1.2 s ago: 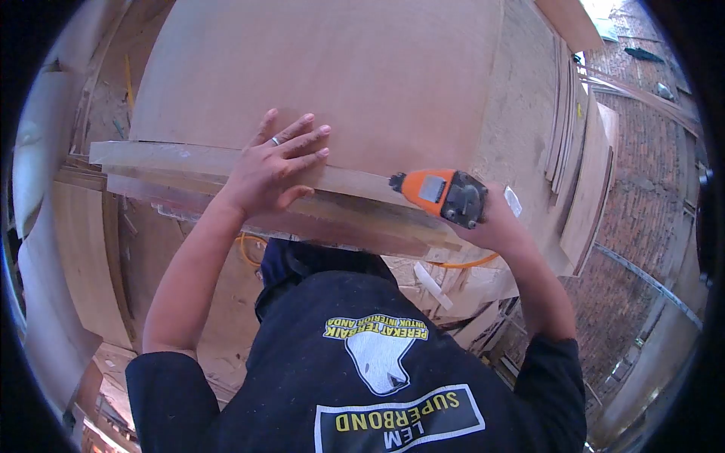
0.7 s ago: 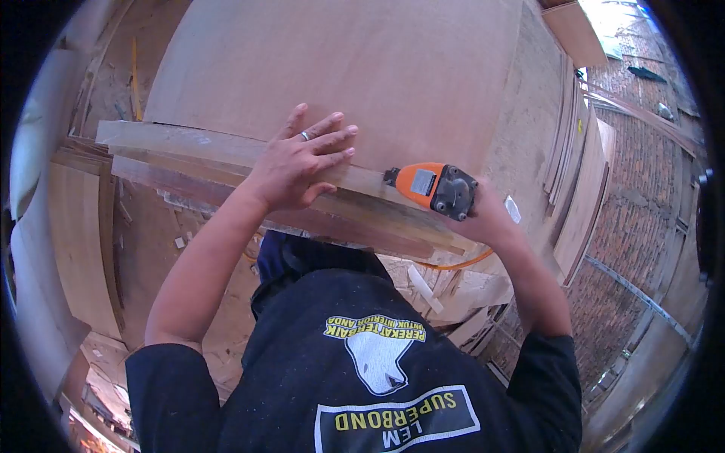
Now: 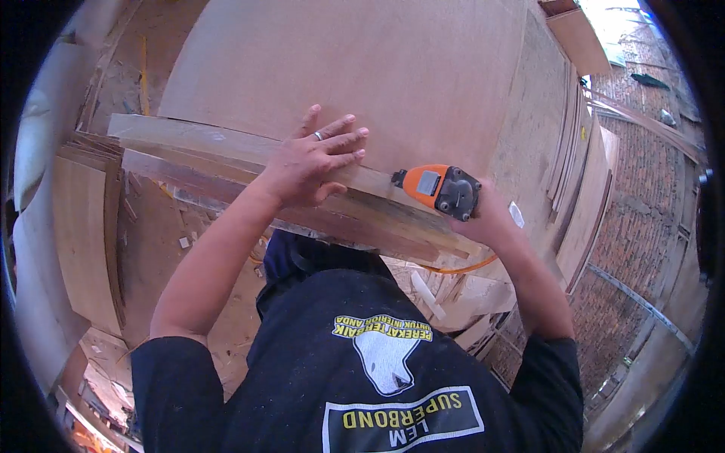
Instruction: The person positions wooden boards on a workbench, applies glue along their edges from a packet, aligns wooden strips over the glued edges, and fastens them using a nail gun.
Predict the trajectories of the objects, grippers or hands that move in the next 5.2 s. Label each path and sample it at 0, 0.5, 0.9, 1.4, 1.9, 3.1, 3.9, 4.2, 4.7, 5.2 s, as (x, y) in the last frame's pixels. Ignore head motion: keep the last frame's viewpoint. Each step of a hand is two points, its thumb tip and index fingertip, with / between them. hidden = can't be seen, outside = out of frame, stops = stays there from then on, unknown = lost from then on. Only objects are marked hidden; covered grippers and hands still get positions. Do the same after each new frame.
orange pneumatic nail gun: (439, 189) (415, 175) (402, 172) (404, 172) (393, 167) (360, 154) (361, 152) (361, 152) (356, 153) (346, 161)
left hand: (335, 188)/(362, 158) (246, 170)/(253, 121) (246, 168)/(255, 122) (248, 166)/(257, 124) (246, 167)/(258, 125) (177, 153)/(187, 111) (175, 156)/(187, 110) (173, 158)/(185, 113) (175, 156)/(186, 112) (175, 156)/(186, 106)
right hand: (447, 215)/(444, 193) (407, 202)/(413, 176) (399, 197)/(398, 175) (415, 197)/(413, 177) (392, 192)/(394, 171) (343, 180)/(353, 151) (350, 185)/(358, 154) (358, 180)/(357, 157) (360, 183)/(360, 154) (356, 195)/(357, 166)

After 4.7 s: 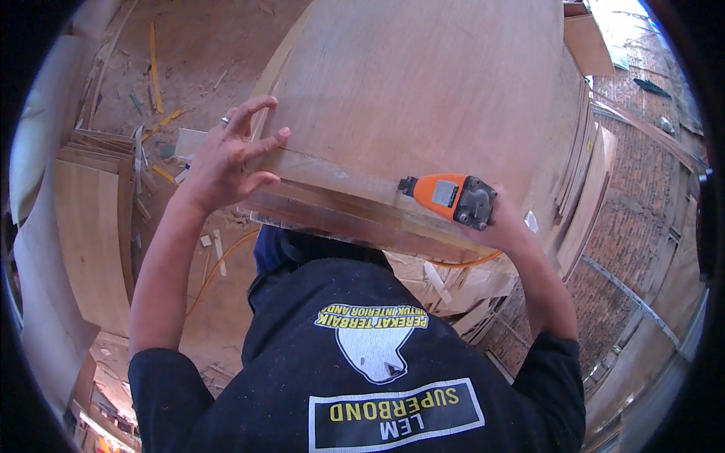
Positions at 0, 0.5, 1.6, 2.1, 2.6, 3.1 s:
orange pneumatic nail gun: (453, 198) (450, 207) (402, 180) (402, 177) (373, 158) (357, 154)
right hand: (456, 223)/(456, 199) (459, 235)/(458, 212) (409, 206)/(403, 186) (407, 210)/(410, 180) (367, 189)/(366, 163) (354, 185)/(352, 160)

